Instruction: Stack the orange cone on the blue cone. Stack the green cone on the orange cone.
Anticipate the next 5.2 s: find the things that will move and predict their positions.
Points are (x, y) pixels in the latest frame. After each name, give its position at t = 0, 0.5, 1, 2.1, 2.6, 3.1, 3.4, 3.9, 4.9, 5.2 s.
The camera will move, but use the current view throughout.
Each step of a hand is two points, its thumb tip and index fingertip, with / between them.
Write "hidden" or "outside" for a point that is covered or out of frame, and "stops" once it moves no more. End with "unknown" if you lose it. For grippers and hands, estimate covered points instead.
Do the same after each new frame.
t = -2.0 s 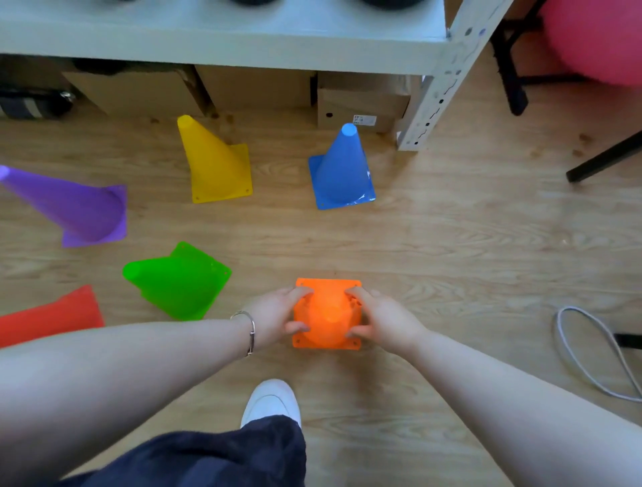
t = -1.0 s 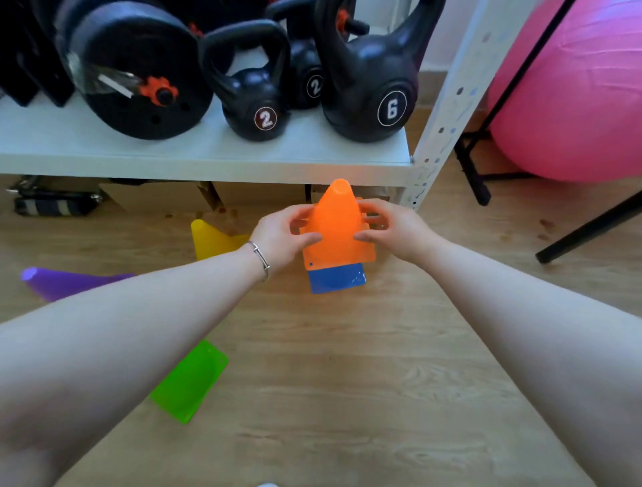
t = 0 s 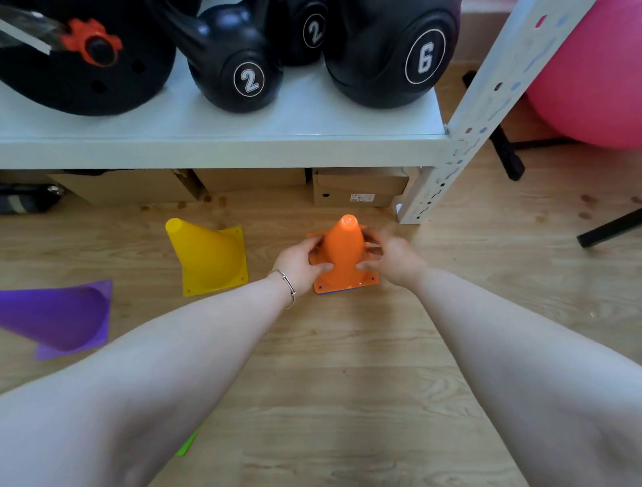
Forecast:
orange cone: (344, 255) (346, 291) (347, 316) (312, 345) (312, 345) (312, 345) (312, 345) (312, 345) (312, 345) hidden
green cone: (187, 444) (187, 444) (187, 444) (187, 444) (187, 444) (134, 425) (138, 422) (164, 366) (354, 311) (350, 317)
left hand: (332, 268)/(323, 236) (332, 306)/(324, 269) (332, 330)/(323, 294) (215, 316)/(191, 267) (54, 467)/(13, 411) (155, 440)/(120, 409) (160, 437)/(125, 408) (171, 385)/(143, 344) (337, 328)/(330, 286) (333, 334)/(325, 298)
right hand: (359, 271)/(360, 234) (359, 309)/(363, 264) (360, 335)/(363, 286) (294, 299)/(296, 268) (180, 363)/(163, 333) (190, 400)/(155, 364) (187, 402)/(158, 365) (206, 361)/(186, 311) (376, 328)/(370, 283) (371, 334)/(369, 292)

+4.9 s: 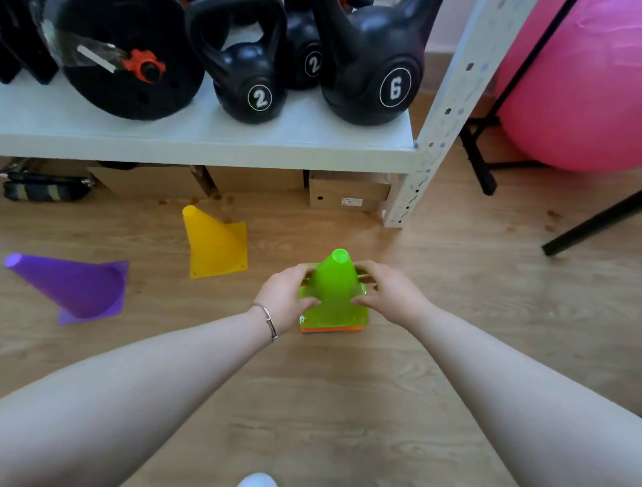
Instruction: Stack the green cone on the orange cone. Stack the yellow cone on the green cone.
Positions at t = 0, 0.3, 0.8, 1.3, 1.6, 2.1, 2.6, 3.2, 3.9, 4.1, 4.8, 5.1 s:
green cone: (335, 290) (333, 301) (333, 301) (326, 309) (326, 309) (326, 309) (326, 309) (326, 309) (326, 309) (326, 309) (326, 309) hidden
yellow cone: (215, 244) (215, 244) (215, 244) (215, 244) (215, 244) (215, 244) (215, 244) (209, 241) (249, 217) (287, 225) (337, 292) (332, 299)
left hand: (320, 304)/(316, 269) (317, 312)/(313, 282) (318, 312)/(312, 283) (296, 297)/(283, 261) (251, 257)/(225, 219) (120, 207)/(76, 155) (170, 265)/(156, 234) (196, 251)/(191, 230) (236, 230)/(227, 194) (274, 237)/(266, 198) (323, 297)/(323, 268) (321, 308)/(318, 281)
right hand: (353, 305)/(351, 269) (350, 314)/(351, 279) (346, 317)/(350, 281) (371, 278)/(383, 269) (354, 244)/(368, 216) (271, 192)/(278, 172) (232, 225)/(231, 206) (219, 243)/(222, 217) (264, 225)/(261, 183) (303, 233)/(300, 188) (351, 301)/(349, 265) (349, 312)/(347, 279)

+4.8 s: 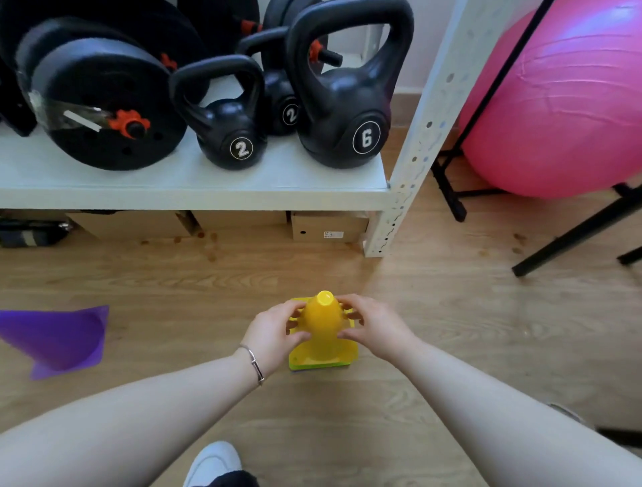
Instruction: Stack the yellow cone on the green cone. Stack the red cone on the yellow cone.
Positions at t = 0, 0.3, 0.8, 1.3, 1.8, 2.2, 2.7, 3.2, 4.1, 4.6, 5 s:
yellow cone: (323, 329) (319, 334) (318, 334) (309, 334) stops
red cone: (7, 477) (7, 477) (7, 477) (7, 477) (7, 477) (7, 477) (7, 477) outside (37, 431) (100, 339) (220, 291)
left hand: (310, 336)/(308, 305) (308, 346)/(304, 317) (305, 343)/(304, 319) (280, 348)/(274, 316) (128, 375)/(90, 324) outside outside outside (16, 463)/outside (89, 358)/(71, 320) (210, 303)/(192, 260)
right hand: (337, 337)/(334, 301) (336, 347)/(332, 313) (334, 348)/(333, 314) (315, 338)/(319, 294) (261, 324)/(262, 278) (117, 360)/(111, 314) (28, 428)/(14, 394) outside (56, 435)/(50, 390) (126, 342)/(119, 293) (248, 295)/(241, 245)

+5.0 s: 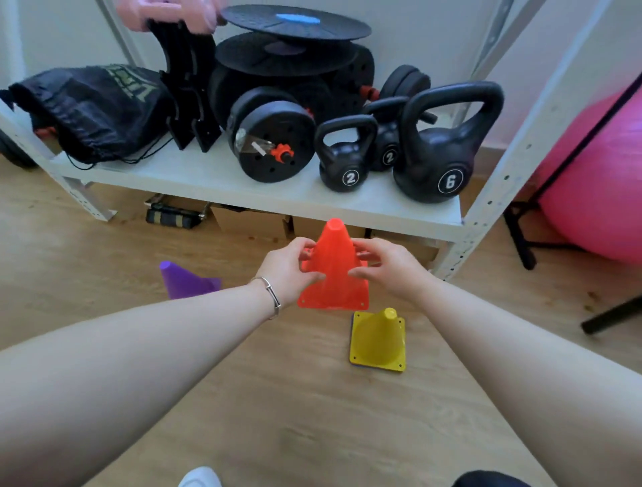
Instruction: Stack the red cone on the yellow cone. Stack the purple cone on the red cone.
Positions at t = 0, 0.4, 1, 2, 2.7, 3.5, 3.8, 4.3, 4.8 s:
red cone: (334, 269) (388, 293) (385, 335) (386, 339) (379, 333) stops
purple cone: (185, 282) (185, 282) (185, 282) (185, 282) (185, 282) (185, 282) (185, 282) (187, 293) (200, 285)
left hand: (326, 276)/(317, 246) (385, 300)/(376, 272) (381, 342)/(377, 310) (374, 338)/(367, 309) (291, 268)/(283, 227) (137, 286)/(126, 258) (151, 291)/(154, 268) (172, 292)/(173, 277) (187, 286)/(189, 268)
right hand: (350, 277)/(348, 243) (403, 302)/(400, 271) (396, 345)/(399, 316) (392, 342)/(400, 309) (360, 279)/(369, 251) (192, 262)/(207, 243) (195, 281)/(205, 264) (192, 292)/(197, 276) (210, 287)/(209, 267)

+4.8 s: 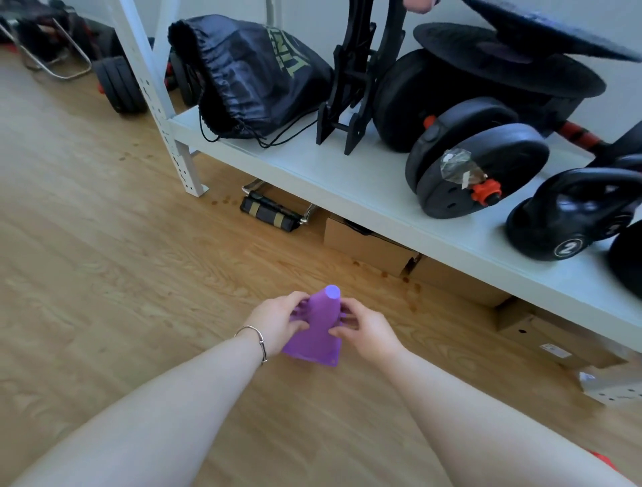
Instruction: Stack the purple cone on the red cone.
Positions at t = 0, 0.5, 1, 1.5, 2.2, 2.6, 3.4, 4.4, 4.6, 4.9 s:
red cone: (604, 460) (604, 460) (604, 460) (604, 460) (604, 460) (604, 460) (604, 460) (604, 460) (604, 460) outside
purple cone: (318, 326) (398, 345) (547, 393) outside (601, 481) (571, 481) (553, 473) (510, 454) (499, 449) (504, 448)
left hand: (305, 325)/(310, 300) (388, 347)/(390, 314) (554, 397)/(551, 357) outside outside/(608, 451) outside/(574, 450) (555, 484)/(554, 445) (483, 435)/(477, 424) (483, 432)/(479, 426) (481, 429)/(474, 428)
right hand: (333, 334)/(333, 305) (423, 355)/(418, 316) (594, 418)/(585, 365) outside outside/(626, 454) outside/(594, 457) outside/(576, 450) (553, 459)/(547, 468) (531, 457)/(530, 462) (549, 461)/(544, 469)

